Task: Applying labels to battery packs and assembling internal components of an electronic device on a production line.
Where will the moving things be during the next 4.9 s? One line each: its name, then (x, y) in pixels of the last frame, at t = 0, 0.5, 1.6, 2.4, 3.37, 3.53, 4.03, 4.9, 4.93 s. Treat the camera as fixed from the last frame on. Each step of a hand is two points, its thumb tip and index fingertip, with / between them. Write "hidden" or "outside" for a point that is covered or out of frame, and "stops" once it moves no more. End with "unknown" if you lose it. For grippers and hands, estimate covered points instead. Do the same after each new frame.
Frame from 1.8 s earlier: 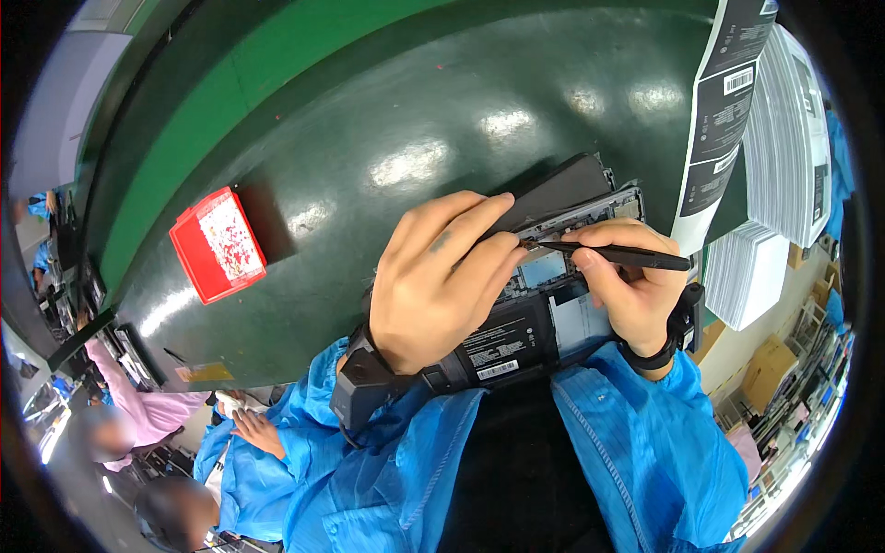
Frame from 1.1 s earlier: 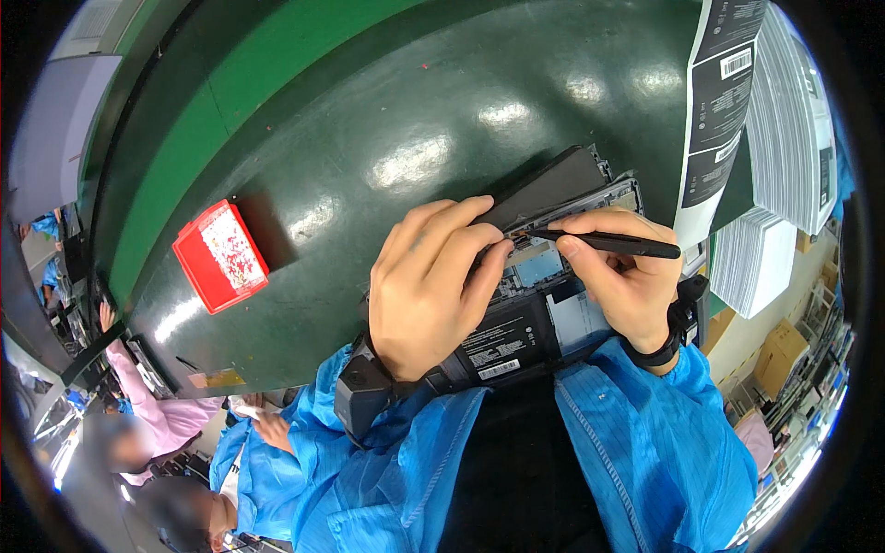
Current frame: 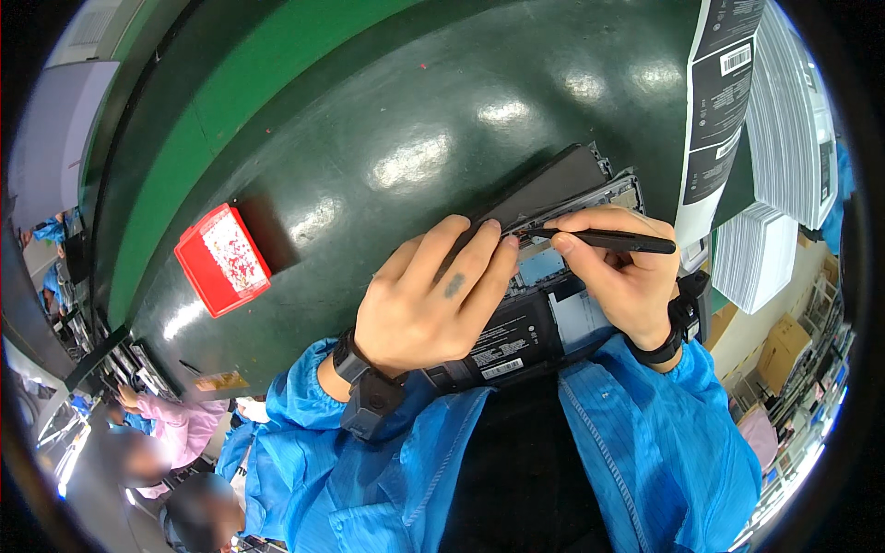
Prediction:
black tweezers: (604, 239) (605, 241) (668, 257) (694, 326) (583, 236) (576, 240) (567, 240) stops
open laptop chassis with battery: (526, 300) (526, 300) (514, 291) (193, 99) (202, 99) stops
left hand: (491, 268)/(503, 246) (498, 267)/(507, 239) (404, 347)/(354, 305) (122, 158)/(138, 146) (493, 244)/(495, 224) (488, 245)/(491, 228) stops
right hand: (560, 240)/(561, 221) (562, 242)/(564, 220) (649, 282)/(649, 247) (662, 375)/(684, 323) (549, 236)/(551, 214) (537, 244)/(541, 223) (528, 246)/(529, 225) stops

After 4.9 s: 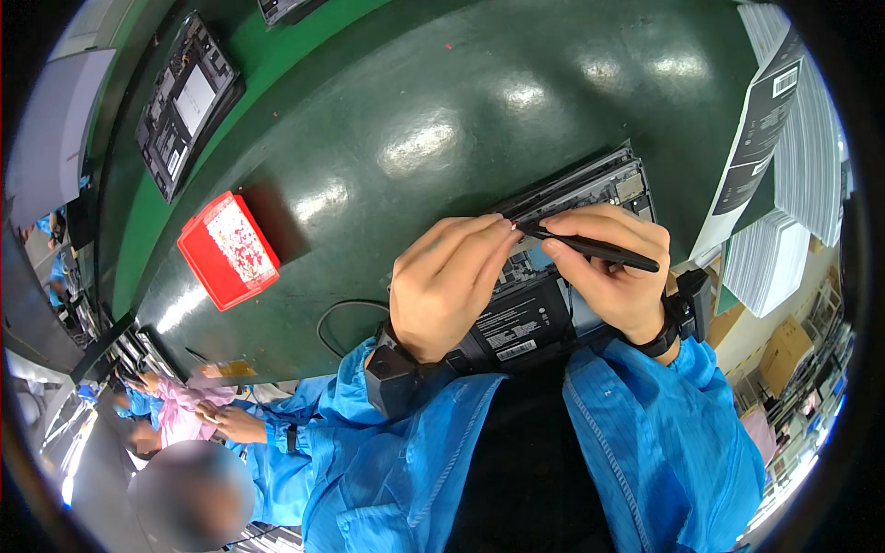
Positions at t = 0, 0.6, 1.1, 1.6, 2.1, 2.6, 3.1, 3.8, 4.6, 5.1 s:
black tweezers: (590, 246) (587, 253) (613, 240) (613, 237) (608, 232) (606, 228) (606, 227) (607, 227) (604, 230) (614, 218)
left hand: (505, 238)/(503, 225) (502, 239)/(500, 221) (359, 225)/(357, 218) (404, 241)/(384, 228) (504, 239)/(506, 221) (504, 241)/(503, 227) (509, 237)/(502, 219) (504, 230)/(496, 215) (495, 255)/(509, 233) (501, 257)/(515, 223)
right hand: (552, 248)/(555, 224) (549, 254)/(548, 230) (571, 245)/(576, 220) (574, 239)/(580, 213) (568, 234)/(570, 209) (564, 229)/(565, 211) (565, 228)/(566, 210) (564, 228)/(565, 210) (561, 229)/(562, 210) (569, 221)/(573, 201)

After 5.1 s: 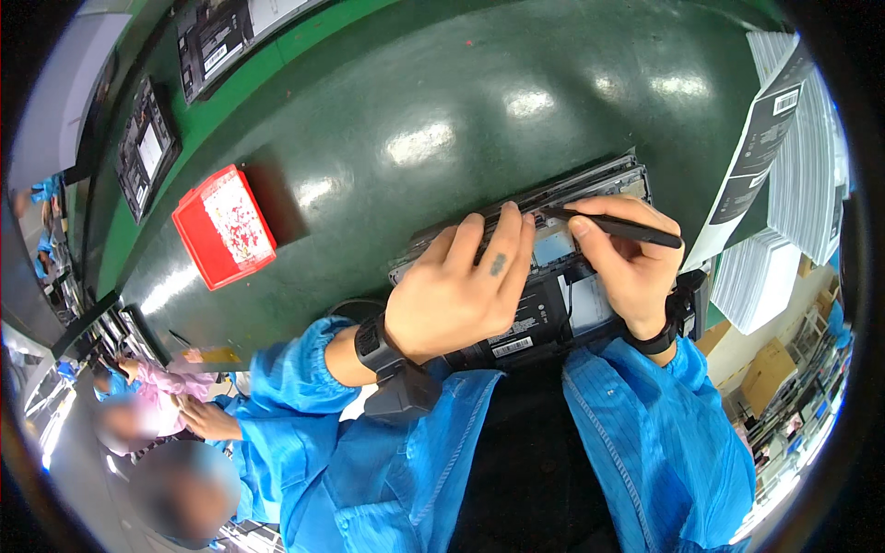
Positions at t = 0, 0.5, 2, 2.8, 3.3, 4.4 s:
black tweezers: (618, 227) (598, 243) (685, 204) (744, 217) (774, 232) (640, 241)
open laptop chassis with battery: hidden hidden outside (206, 53) (572, 263) (563, 270)
left hand: (504, 256)/(521, 223) (501, 258)/(514, 230) outside (120, 107)/(150, 104) (490, 302)/(460, 319) (550, 224)/(562, 205)
right hand: (574, 226)/(579, 207) (560, 242)/(563, 220) (666, 208)/(667, 187) (732, 222)/(734, 194) (769, 254)/(765, 203) (601, 238)/(610, 216)

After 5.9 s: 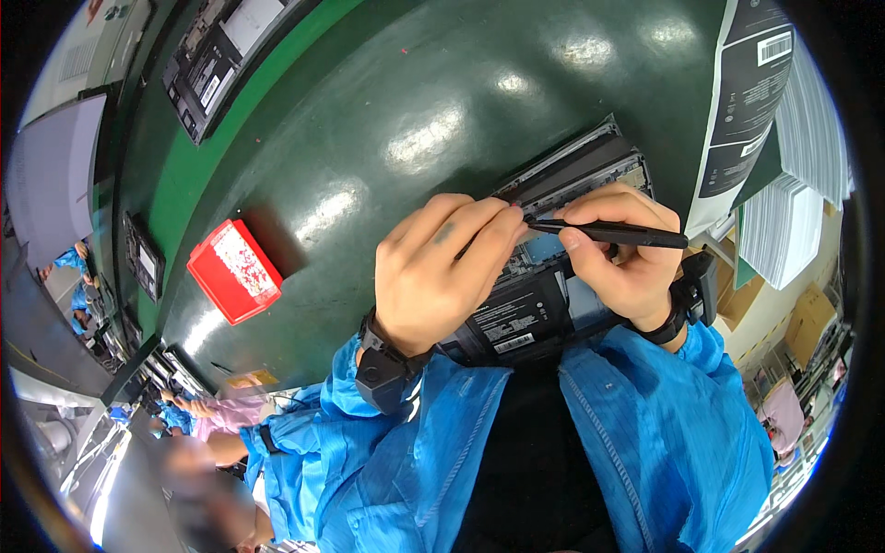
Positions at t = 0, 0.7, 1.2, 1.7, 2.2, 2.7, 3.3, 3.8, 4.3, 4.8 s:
black tweezers: (611, 232) (597, 243) (597, 240) (587, 255) (624, 242) (618, 264) (629, 234) (625, 226) (628, 215) (626, 217)
left hand: (504, 235)/(510, 214) (503, 234)/(501, 219) (505, 231)/(501, 219) (497, 235)/(503, 216) (329, 256)/(324, 244) (411, 249)/(387, 227) (526, 231)/(529, 214) (520, 231)/(520, 216) (520, 236)/(513, 221) unknown
right hand: (561, 236)/(568, 217) (550, 239)/(553, 218) (553, 236)/(555, 216) (547, 247)/(546, 230) (583, 243)/(588, 219) (579, 253)/(586, 236) (589, 230)/(597, 204) (582, 226)/(584, 201) (586, 220)/(585, 200) (584, 218)/(583, 200)

